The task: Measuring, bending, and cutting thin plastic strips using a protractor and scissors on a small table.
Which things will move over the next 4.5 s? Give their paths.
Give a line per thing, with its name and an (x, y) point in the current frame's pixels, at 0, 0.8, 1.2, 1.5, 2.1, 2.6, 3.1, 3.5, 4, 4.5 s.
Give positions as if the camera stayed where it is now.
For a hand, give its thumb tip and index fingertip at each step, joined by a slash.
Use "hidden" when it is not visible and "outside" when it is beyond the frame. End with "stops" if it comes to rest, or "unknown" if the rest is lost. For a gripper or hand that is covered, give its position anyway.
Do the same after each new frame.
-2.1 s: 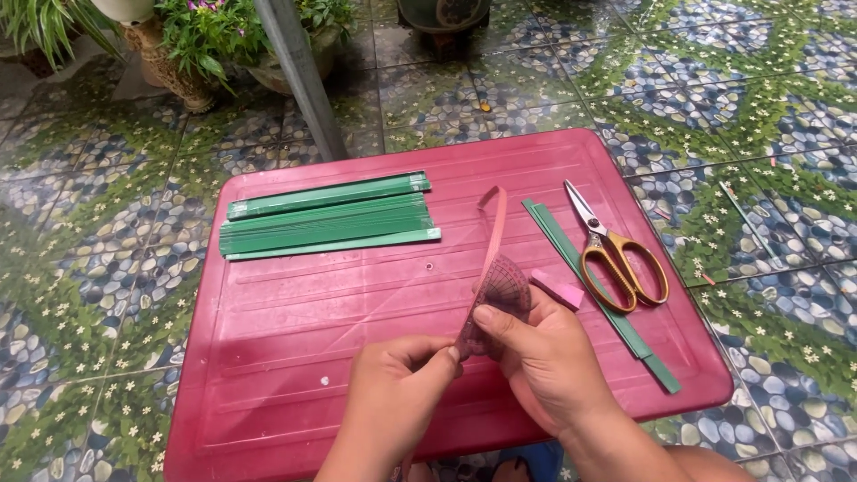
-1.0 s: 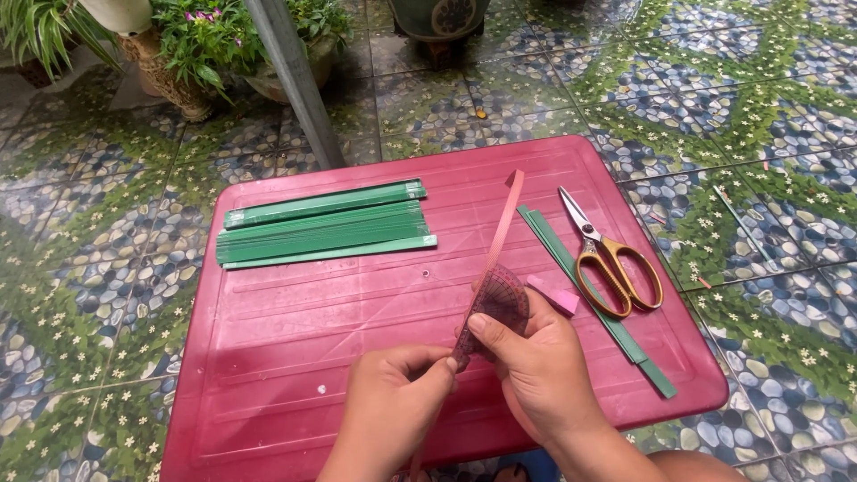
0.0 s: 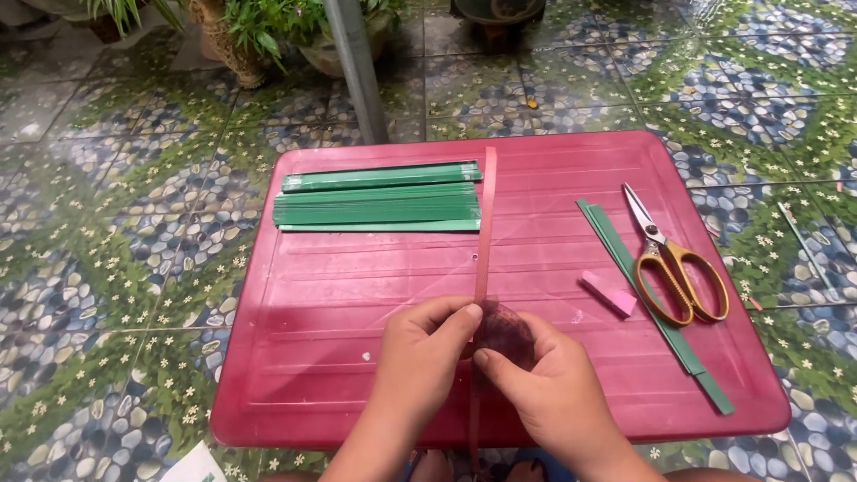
long pink plastic strip: (481, 284) (475, 289) (472, 289) (472, 289) (461, 290) (479, 297) (487, 302) stops
translucent purple protractor: (501, 335) (500, 342) (497, 343) (497, 343) (501, 336) (530, 308) (522, 305) stops
left hand: (475, 312)/(492, 307) (473, 313)/(493, 308) (470, 316)/(490, 311) (467, 318)/(487, 317) (457, 309)/(473, 316) (474, 315)/(491, 315) (481, 321)/(501, 323) (482, 321)/(502, 322) (481, 323)/(499, 320) (486, 325)/(503, 327)
right hand: (480, 352)/(474, 317) (479, 357)/(466, 325) (475, 360)/(462, 330) (473, 363)/(469, 340) (487, 351)/(478, 328) (531, 315)/(528, 296) (520, 318)/(520, 305) (515, 323)/(514, 307) (511, 322)/(509, 310) (509, 324)/(506, 314)

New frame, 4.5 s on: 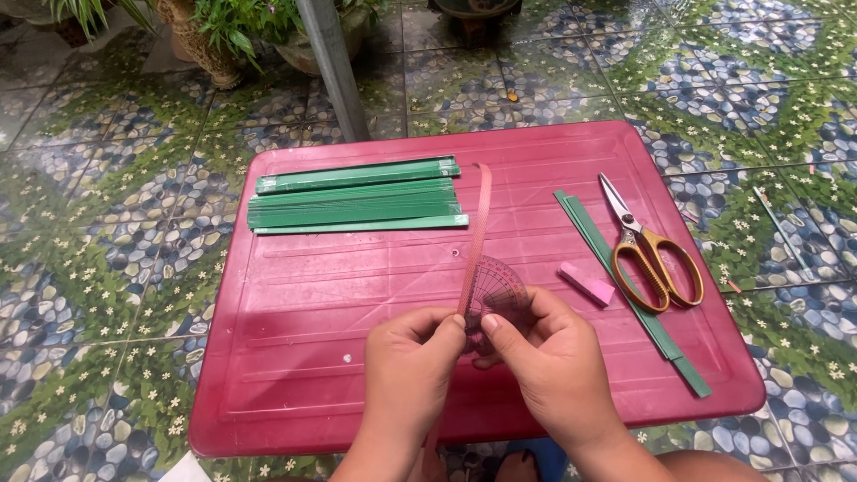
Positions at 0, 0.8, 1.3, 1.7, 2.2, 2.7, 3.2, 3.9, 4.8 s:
long pink plastic strip: (463, 301) (474, 305) (482, 308) (487, 309) (490, 311) (490, 312) (490, 310) (487, 310) (464, 299)
translucent purple protractor: (494, 304) (504, 309) (514, 311) (519, 314) (517, 322) (517, 330) (514, 331) (508, 335) (491, 339)
left hand: (463, 320)/(480, 321) (470, 327)/(484, 334) (478, 330)/(491, 337) (481, 332)/(494, 339) (480, 336)/(493, 339) (481, 334)/(490, 340) (480, 335)/(496, 337) (466, 325)/(480, 315) (467, 317)/(476, 311)
right hand: (486, 319)/(483, 309) (484, 324)/(486, 300) (486, 317)/(494, 290) (495, 311)/(504, 289) (514, 302)/(515, 284) (523, 295)/(513, 284) (502, 306)/(492, 307) (495, 307)/(483, 298) (465, 337)/(459, 339)

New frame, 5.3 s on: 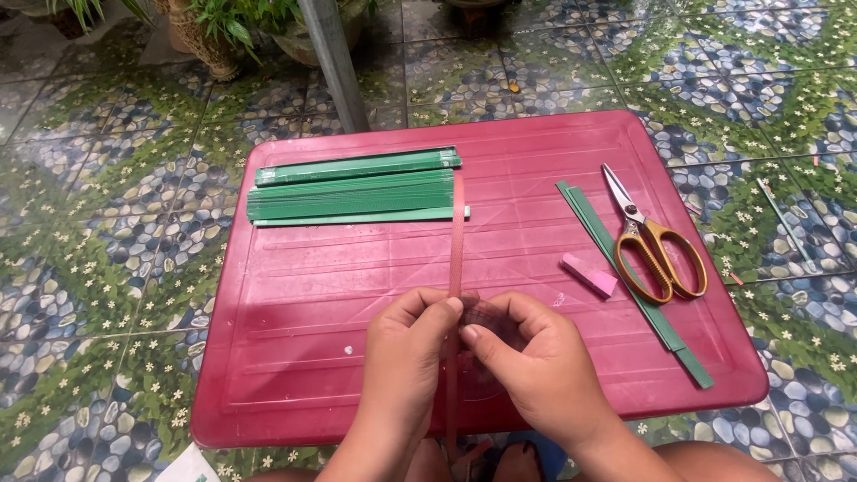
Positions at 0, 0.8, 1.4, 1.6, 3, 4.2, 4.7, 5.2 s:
long pink plastic strip: (455, 289) (458, 281) (441, 275) (436, 272) (457, 280) (442, 272) stops
translucent purple protractor: (487, 332) (515, 326) stops
gold-handled scissors: (645, 233) (641, 232) (595, 249) (545, 298) (589, 277) (543, 340) stops
left hand: (456, 303)/(458, 312) (446, 308)/(441, 323) (439, 301)/(432, 315) (435, 295)/(425, 312) (444, 306)/(442, 312) (432, 295)/(429, 307) stops
right hand: (467, 330)/(470, 327) (648, 261)/(676, 261) (621, 285)/(617, 291) (558, 335)/(575, 329) (571, 310)/(553, 282) (540, 380)/(596, 372) (542, 379)/(595, 371) (533, 364)/(585, 368)

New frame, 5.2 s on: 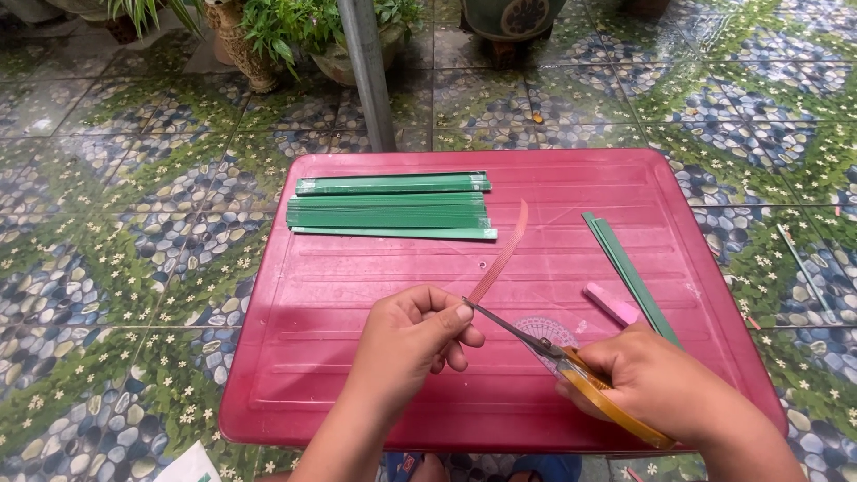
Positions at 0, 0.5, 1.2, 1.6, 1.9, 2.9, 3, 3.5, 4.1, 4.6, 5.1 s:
long pink plastic strip: (479, 291) (488, 298) (486, 308) (487, 313) (484, 326) (473, 375) (491, 383) (518, 329) (498, 321) (504, 362) (498, 348)
gold-handled scissors: (564, 359) (556, 363) (550, 369) (553, 372) (556, 367) (677, 280) stops
left hand: (467, 309)/(461, 318) (476, 320)/(469, 324) (477, 327)/(467, 333) (478, 330)/(468, 338) (500, 346)/(496, 353) (485, 310)/(486, 313) (483, 319)/(485, 325) (517, 330)/(520, 325) (449, 290)/(465, 301) (386, 303)/(381, 266) (470, 300)/(497, 331)
right hand: (556, 385)/(607, 393) (550, 386)/(595, 396) (550, 405)/(595, 411) (563, 407)/(604, 412) (565, 408)/(595, 416) (566, 316)/(557, 326) (508, 366)/(496, 377) (518, 340)/(511, 330) (538, 330)/(532, 323) (517, 363)/(518, 370) (501, 355)/(502, 352)

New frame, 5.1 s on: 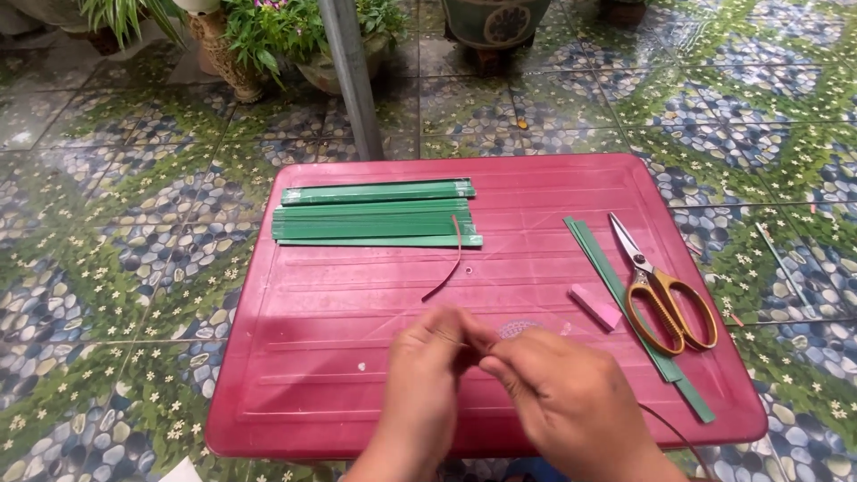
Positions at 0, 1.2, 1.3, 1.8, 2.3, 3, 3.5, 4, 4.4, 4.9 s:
long pink plastic strip: (485, 356) (343, 265) (315, 264) (319, 267) (318, 272) (365, 286) (364, 280) (466, 320) (359, 341) (361, 343)
left hand: (456, 310)/(484, 339) (340, 271)/(352, 318) (309, 261)/(323, 310) (310, 267)/(323, 312) (320, 274)/(364, 317) (360, 282)/(364, 327) (375, 271)/(379, 301) (441, 312)/(427, 260) (455, 354)/(472, 345) (459, 355)/(475, 349)
right hand: (487, 364)/(488, 360) (455, 409)/(471, 413) (452, 408)/(465, 414) (468, 412)/(465, 427) (455, 399)/(456, 379) (440, 420)/(448, 429) (461, 407)/(454, 430) (526, 330)/(529, 368) (516, 358)/(502, 338) (517, 345)/(511, 332)

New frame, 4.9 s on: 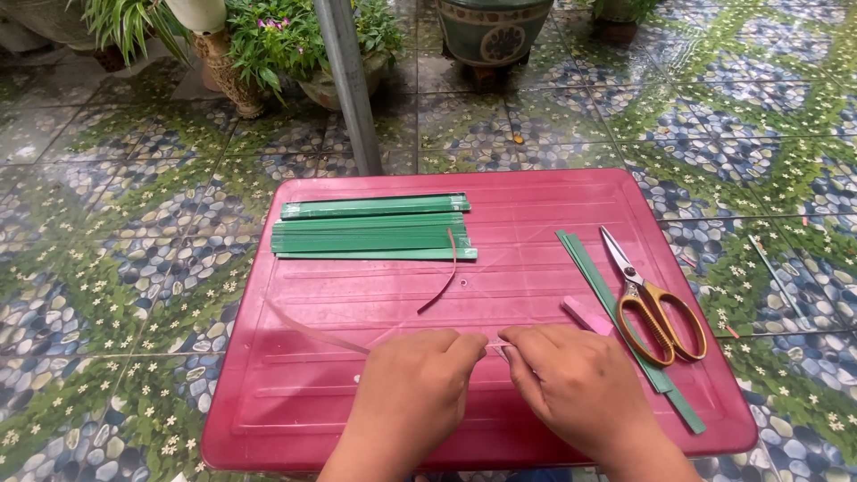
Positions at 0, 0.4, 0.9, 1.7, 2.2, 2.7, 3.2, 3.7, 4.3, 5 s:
long pink plastic strip: (359, 349) (486, 340) (348, 379) (357, 375) (285, 359) (323, 370) (357, 365) (358, 375) (357, 385) (363, 390)
left hand: (455, 361)/(471, 355) (457, 357)/(471, 341) (459, 365)/(468, 360) (475, 356)/(474, 369) (433, 318)/(447, 314) (457, 342)/(470, 335) (474, 358)/(482, 357) (476, 362)/(479, 366) (477, 356)/(473, 373) (480, 358)/(475, 374)
right hand: (511, 351)/(505, 338) (509, 344)/(510, 346) (521, 340)/(523, 354) (498, 345)/(494, 354) outside (534, 369)/(523, 362) (525, 343)/(520, 340) (517, 347)/(531, 357) (513, 341)/(525, 354) (515, 336)/(537, 376)

